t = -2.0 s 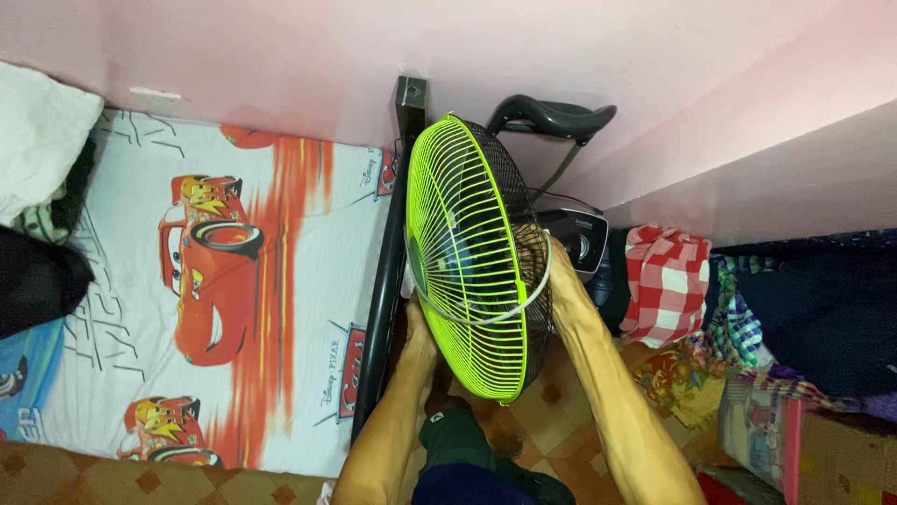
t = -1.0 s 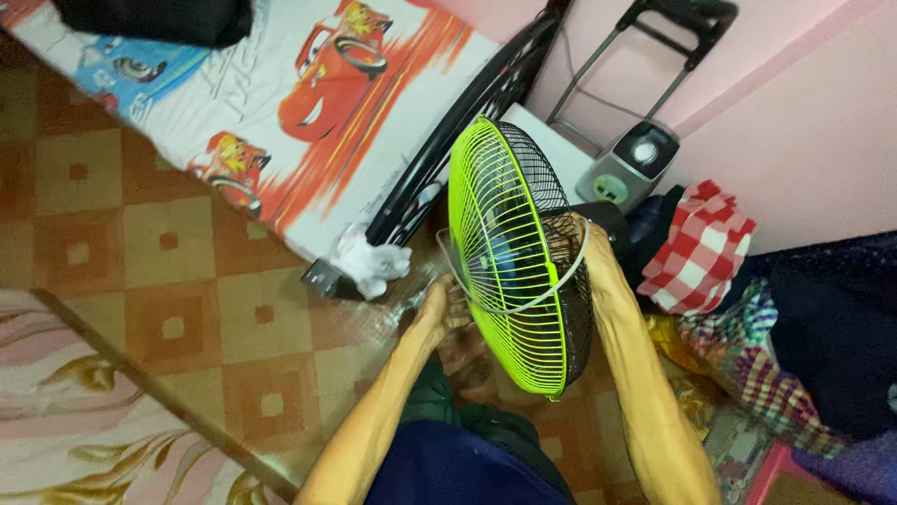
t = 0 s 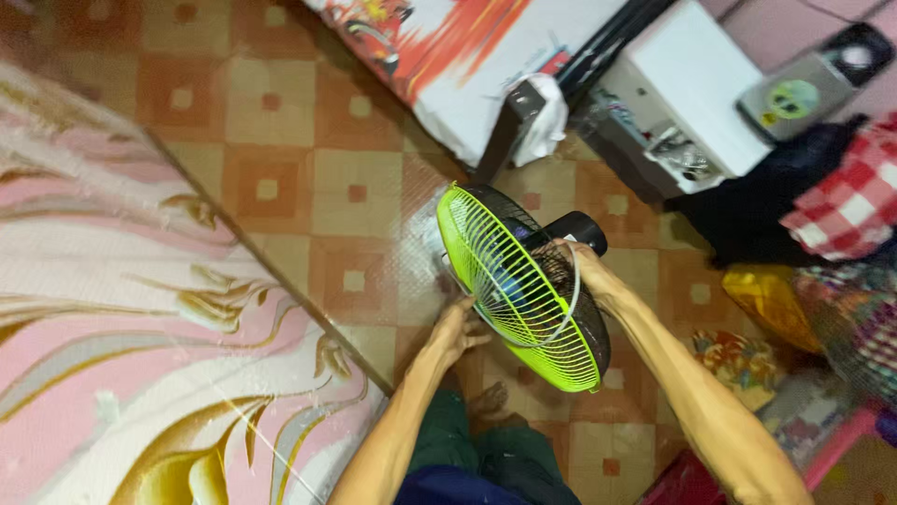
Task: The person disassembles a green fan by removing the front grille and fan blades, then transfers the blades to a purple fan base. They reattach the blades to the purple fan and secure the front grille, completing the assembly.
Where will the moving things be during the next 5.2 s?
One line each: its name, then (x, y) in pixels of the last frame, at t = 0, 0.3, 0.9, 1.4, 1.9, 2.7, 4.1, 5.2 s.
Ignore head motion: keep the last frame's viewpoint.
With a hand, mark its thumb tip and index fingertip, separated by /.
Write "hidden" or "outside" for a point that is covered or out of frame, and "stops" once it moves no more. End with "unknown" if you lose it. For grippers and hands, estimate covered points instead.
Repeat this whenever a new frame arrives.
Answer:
electric fan body with black rear grille and purple base: (554, 260) (531, 258) (568, 243) (581, 249) (586, 240) (586, 240) (586, 251) (598, 240)
lime green front fan grille: (513, 288) (499, 293) (547, 275) (567, 262) (585, 271) (585, 271) (593, 260) (591, 244)
translucent blue fan blade: (505, 283) (483, 275) (538, 270) (559, 264) hidden hidden hidden hidden
thin grey power cord: (549, 337) (515, 298) (535, 239) (542, 203) (548, 200) (586, 237) (585, 275) (507, 331)
left hand: (470, 297)/(481, 291) (460, 300)/(463, 300) (517, 294)/(502, 277) (534, 295)/(520, 266) (526, 286)/(530, 277) (569, 233)/(559, 191) (542, 241)/(544, 206) (494, 238)/(493, 236)
right hand: (560, 243)/(551, 248) (538, 255)/(527, 261) (574, 241)/(574, 235) (603, 233)/(591, 228) (618, 211)/(617, 209) (643, 229)/(646, 225) (645, 280)/(665, 265) (592, 327)/(594, 320)

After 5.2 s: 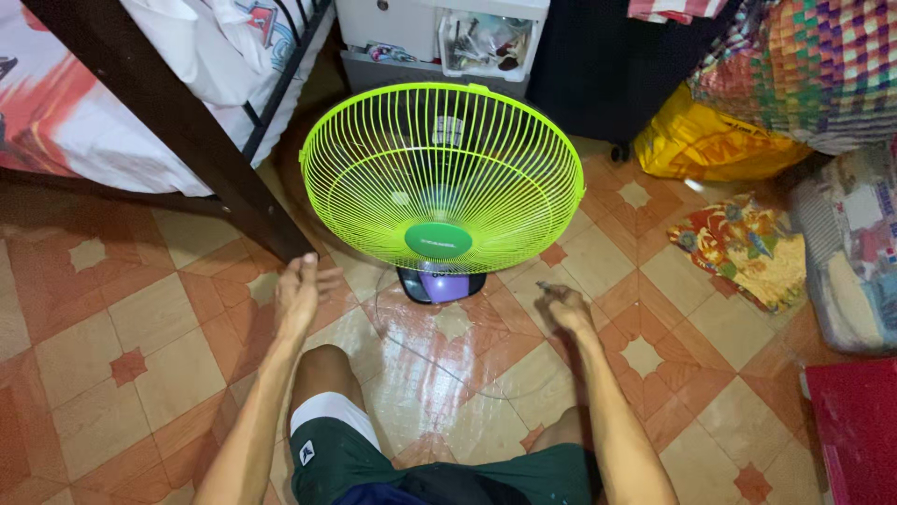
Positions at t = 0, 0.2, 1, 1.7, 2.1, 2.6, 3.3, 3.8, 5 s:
thin grey power cord: (455, 379) (437, 366) stops
left hand: (306, 255)/(318, 259) (282, 232)/(299, 235) (288, 162)/(306, 169) (302, 159)/(304, 160) (297, 149)/(296, 165) (304, 148)/(295, 154) (316, 205)/(344, 217) (380, 251)/(403, 256) (355, 255)/(377, 254)
right hand: (547, 299)/(545, 291) (562, 245)/(560, 241) (603, 175)/(587, 207) (565, 246)/(549, 257) (557, 238)/(537, 248) (552, 233)/(524, 246) (585, 154)/(582, 141) (475, 107)/(481, 84) (498, 85)/(499, 76)

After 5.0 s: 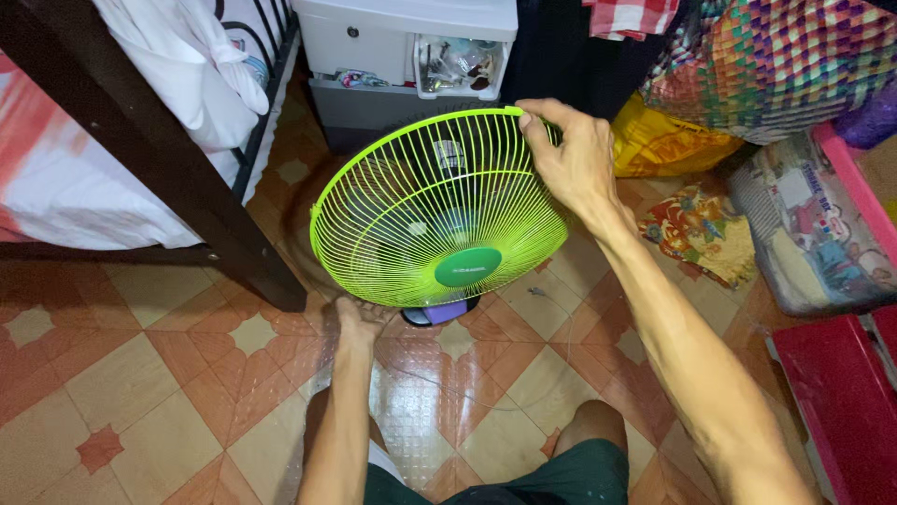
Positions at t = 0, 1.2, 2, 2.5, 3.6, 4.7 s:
electric fan body with black rear grille and purple base: (448, 189) (448, 189) (448, 189) (448, 189) (448, 189) (425, 192)
lime green front fan grille: (442, 208) (586, 268) (634, 304) stops
left hand: (351, 290)/(372, 284) (467, 291)/(498, 292) (565, 288)/(571, 282) (541, 326)/(548, 332) (406, 333)/(415, 324) (459, 233)/(451, 243)
right hand: (531, 117)/(525, 106) (730, 221)/(740, 208) (673, 378)/(672, 369) (650, 377)/(647, 372) (492, 288)/(470, 292) (471, 240)/(484, 239)

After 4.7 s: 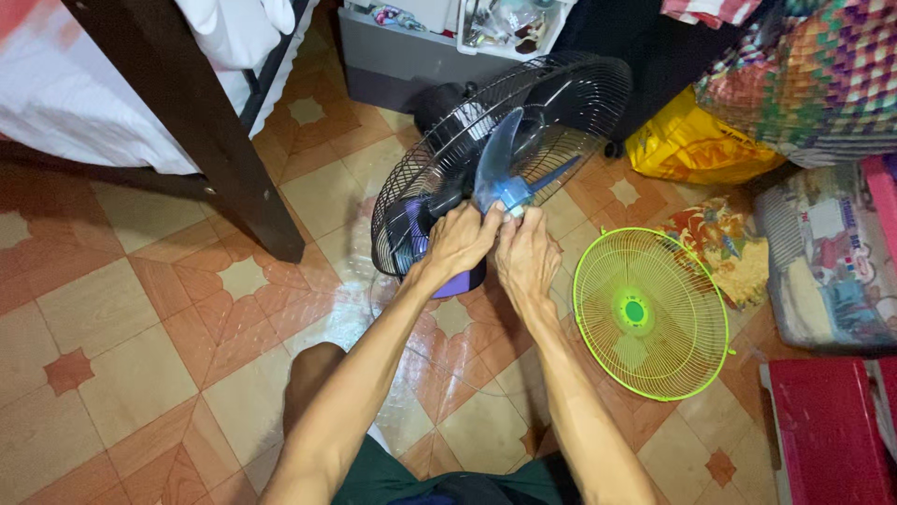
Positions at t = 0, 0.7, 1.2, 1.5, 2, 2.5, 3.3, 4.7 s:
electric fan body with black rear grille and purple base: (465, 154) (483, 161) stops
left hand: (498, 206)/(483, 214) (491, 205)/(483, 225) (491, 202)/(479, 229) (493, 204)/(480, 231) (491, 205)/(484, 226) (488, 204)/(483, 220) (481, 207)/(475, 227) (480, 209)/(472, 233)
right hand: (509, 215)/(522, 216) (524, 206)/(505, 228) (524, 208)/(517, 222) (535, 210)/(526, 228) (554, 209)/(512, 225) (547, 214)/(509, 227) (523, 219)/(501, 234) (524, 213)/(511, 227)

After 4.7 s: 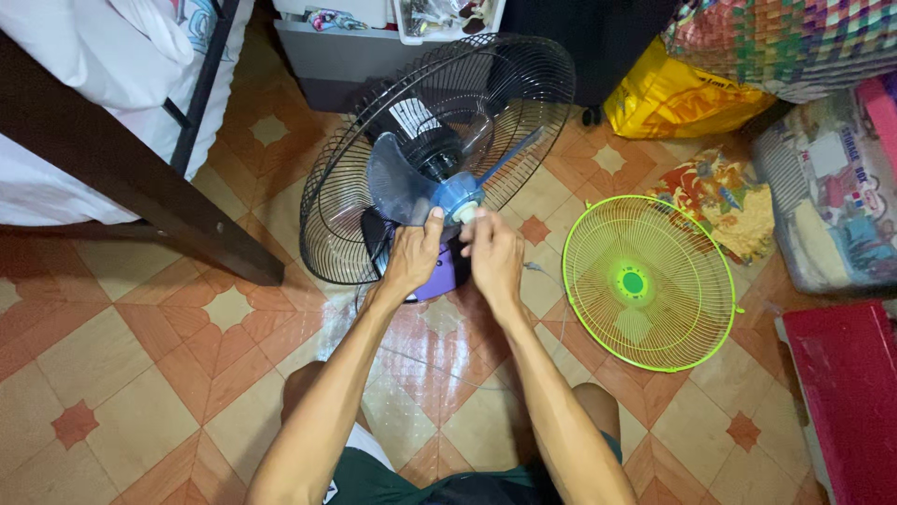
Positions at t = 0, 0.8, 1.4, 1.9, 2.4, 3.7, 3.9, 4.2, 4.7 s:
translucent blue fan blade: (455, 194) (457, 192) (459, 196) (459, 196) (459, 196) (464, 201) (456, 202) (461, 200) (480, 234)
small white blade cap nut: (467, 212) (466, 212) (460, 207) (452, 215) (591, 298) (612, 301) stops
left hand: (436, 210)/(436, 234) (435, 210)/(436, 219) (443, 238)/(415, 212) (445, 280)/(439, 259) (503, 316)/(514, 311) (454, 231)/(428, 190) (457, 230)/(423, 179) (460, 220)/(436, 192) (481, 252)/(463, 230)
right hand: (481, 209)/(472, 224) (479, 220)/(468, 229) (476, 207)/(463, 232) (468, 216)/(454, 233) (594, 301)/(591, 307) (461, 236)/(475, 207) (465, 227)/(463, 214) (471, 221)/(457, 217) (491, 256)/(486, 236)

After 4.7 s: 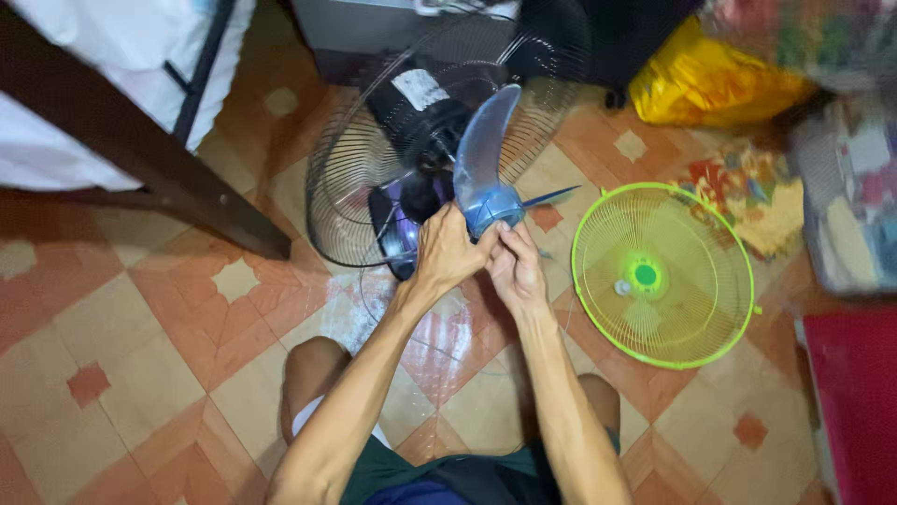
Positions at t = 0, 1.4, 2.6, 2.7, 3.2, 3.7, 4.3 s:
translucent blue fan blade: (493, 208) (650, 278) stops
black rear grille lock nut: (443, 140) (443, 140) (427, 161) (429, 155) (426, 153) (424, 159) (433, 158)
left hand: (495, 223)/(478, 200) (541, 307)/(541, 294) (285, 220)/(252, 167) (287, 209)/(265, 151) (282, 201)/(272, 152) (285, 202)/(274, 148) (295, 220)/(288, 166)
right hand: (505, 229)/(500, 208) (647, 317)/(648, 309) (444, 157)/(436, 172) (437, 156)/(432, 173) (416, 158)/(447, 163) (411, 164)/(448, 154) (465, 146)/(428, 173)

